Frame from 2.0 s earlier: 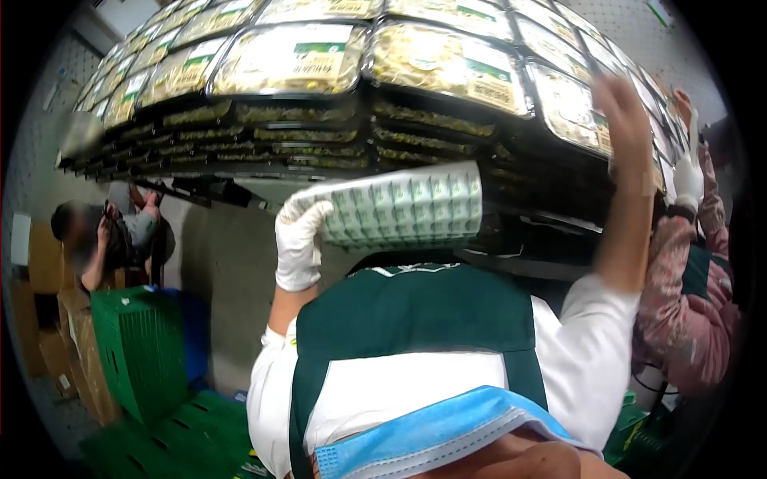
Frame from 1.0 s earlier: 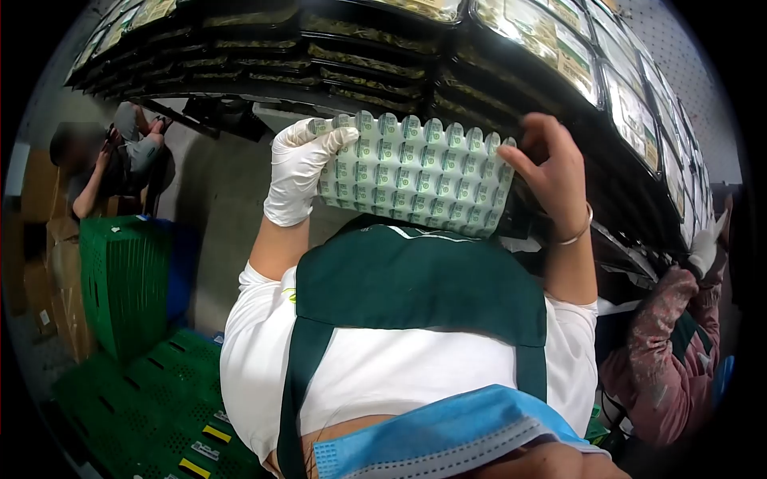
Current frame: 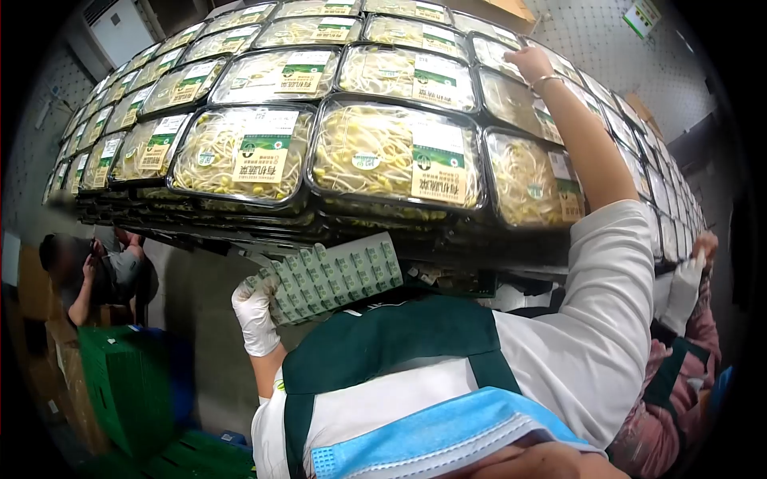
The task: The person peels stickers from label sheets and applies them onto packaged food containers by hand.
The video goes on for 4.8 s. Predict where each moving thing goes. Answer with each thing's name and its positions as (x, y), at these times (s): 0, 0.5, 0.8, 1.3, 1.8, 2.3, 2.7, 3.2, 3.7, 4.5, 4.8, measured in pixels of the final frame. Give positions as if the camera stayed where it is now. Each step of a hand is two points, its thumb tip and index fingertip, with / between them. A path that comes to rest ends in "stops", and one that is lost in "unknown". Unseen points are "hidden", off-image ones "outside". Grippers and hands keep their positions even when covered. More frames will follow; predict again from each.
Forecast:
sheet of round green stickers: (336, 278) (327, 279) (320, 283) (320, 284) (324, 284) (350, 288) (357, 308) (408, 287) (426, 289) (497, 308) (483, 323)
left hand: (268, 278)/(270, 277) (267, 289)/(267, 288) (267, 302)/(264, 299) (267, 293)/(266, 289) (272, 294)/(272, 294) (294, 290)/(288, 293) (301, 313)/(296, 317) (356, 301)/(349, 302) (379, 305)/(374, 307) (468, 283)/(466, 276) (463, 301)/(461, 291)
right hand: (501, 52)/(513, 62) (498, 26)/(502, 25) (471, 29)/(483, 22) (549, 54)/(556, 43) (569, 81)/(568, 63) (576, 98)/(590, 90) (570, 88)/(566, 63) (572, 85)/(567, 55) (562, 90)/(561, 64) (520, 287)/(515, 265) (503, 290)/(495, 286)

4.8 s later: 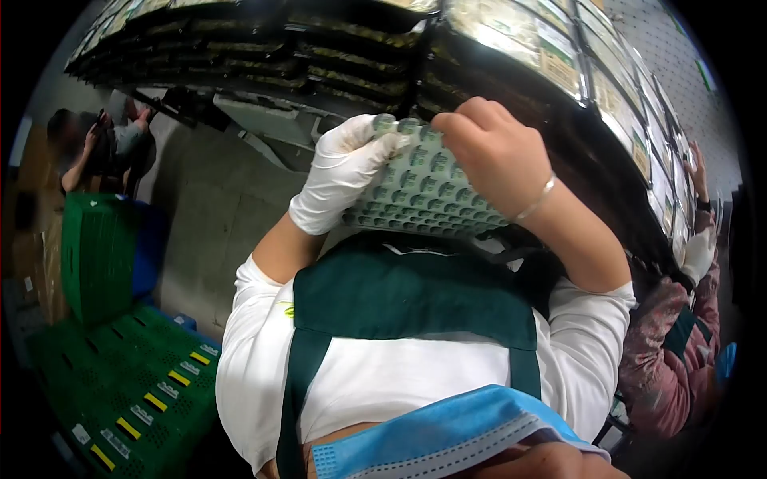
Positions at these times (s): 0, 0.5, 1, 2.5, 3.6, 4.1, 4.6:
sheet of round green stickers: (422, 182) (473, 185) (465, 186) (500, 188) (527, 241) (509, 184) (497, 176)
left hand: (398, 138)/(402, 129) (415, 133)/(413, 130) (403, 137)/(404, 139) (461, 143)/(460, 143) (491, 213)/(509, 210) (467, 172)/(465, 170) (480, 171)/(481, 163)
right hand: (461, 144)/(446, 127) (623, 53)/(640, 28) (628, 88)/(657, 74) (654, 132)/(655, 142) (569, 173)/(574, 168) (641, 94)/(648, 91) (633, 56)/(637, 64)

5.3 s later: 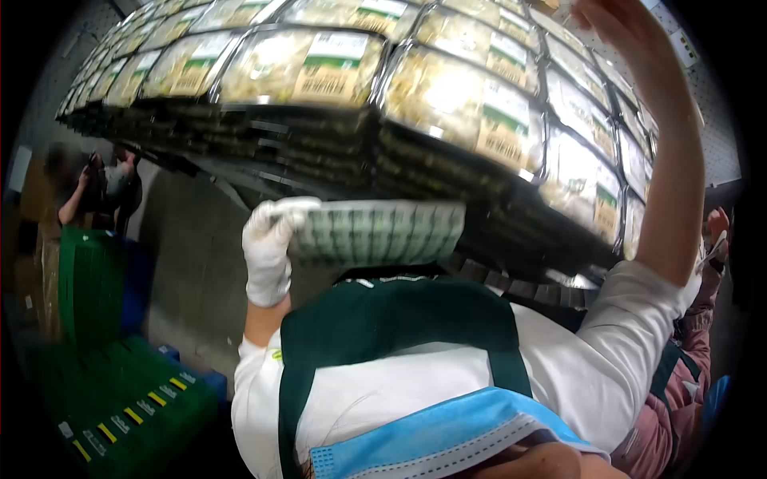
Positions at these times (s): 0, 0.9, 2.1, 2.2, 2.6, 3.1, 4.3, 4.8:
sheet of round green stickers: (375, 232) (392, 308) (447, 240) (450, 236) (442, 233) (438, 227) (434, 227) (428, 231)
left hand: (300, 214)/(298, 214) (319, 280)/(309, 265) (405, 190)/(400, 193) (408, 189)/(402, 192) (392, 193)/(392, 192) (383, 200)/(385, 202) (372, 214)/(369, 214) (373, 229)/(366, 235)
right hand: (587, 17)/outside (479, 272)/(481, 284) (624, 197)/(652, 174) (634, 199)/(668, 182) (619, 132)/(631, 117) (620, 99)/(626, 97) (618, 81)/(625, 88) (589, 57)/(601, 57)

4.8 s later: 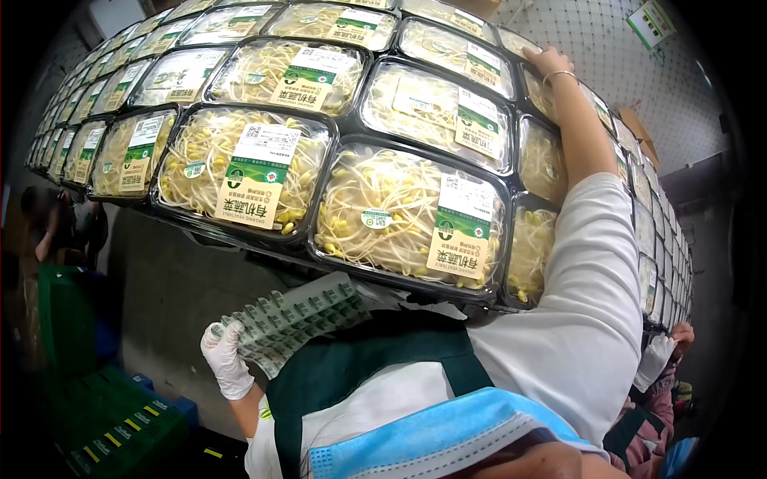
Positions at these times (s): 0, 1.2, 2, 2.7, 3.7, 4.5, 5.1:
sheet of round green stickers: (297, 317) (309, 446) (405, 363) (392, 350) (392, 341) (406, 362) hidden
left hand: (236, 323)/(230, 329) (285, 417)/(290, 406) (359, 329)/(355, 327) (324, 333)/(326, 327) (323, 340)/(324, 341) (328, 360)/(329, 354) (291, 432)/(291, 410)
right hand: (528, 52)/(547, 50) (327, 427)/(315, 424) (613, 263)/(643, 235) (610, 197)/(640, 165) (579, 89)/(584, 89) (533, 400)/(565, 343) (654, 286)/(658, 275)

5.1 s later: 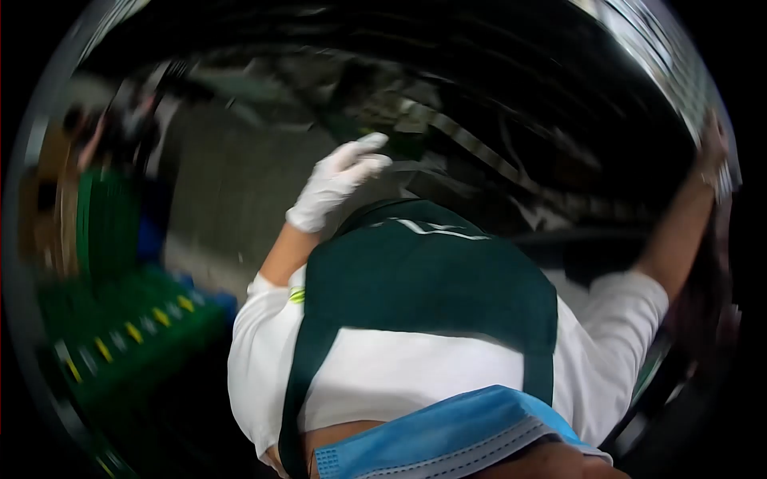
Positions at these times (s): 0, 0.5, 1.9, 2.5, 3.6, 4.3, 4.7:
long white label strip: hidden hidden (111, 103) (192, 58) (80, 132) (58, 187) (53, 162)
left hand: (380, 163)/(383, 144) (345, 203)/(341, 185) (103, 152)/(103, 151) (169, 152)/(170, 153) (100, 143)/(105, 138) (91, 241)/(94, 242) (72, 187)/(70, 172)
right hand: (703, 121)/(704, 119) (497, 68)/(487, 59) (78, 162)/(78, 173) (195, 55)/(199, 48) (95, 156)/(97, 151) (86, 113)/(89, 111) (69, 152)/(76, 130)

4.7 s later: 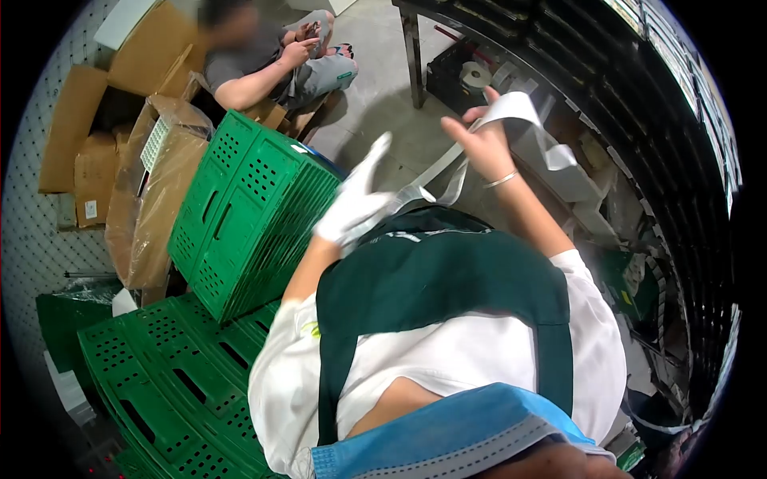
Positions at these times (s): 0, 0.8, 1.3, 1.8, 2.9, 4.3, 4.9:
long white label strip: (479, 134) (437, 104) (321, 50) outside outside outside outside
left hand: (389, 207)/(381, 157) (438, 153)/(432, 93) (363, 84)/(366, 83) outside outside outside outside
right hand: (453, 124)/(491, 92) (442, 62)/(455, 57) (373, 70)/(378, 60) outside outside outside outside

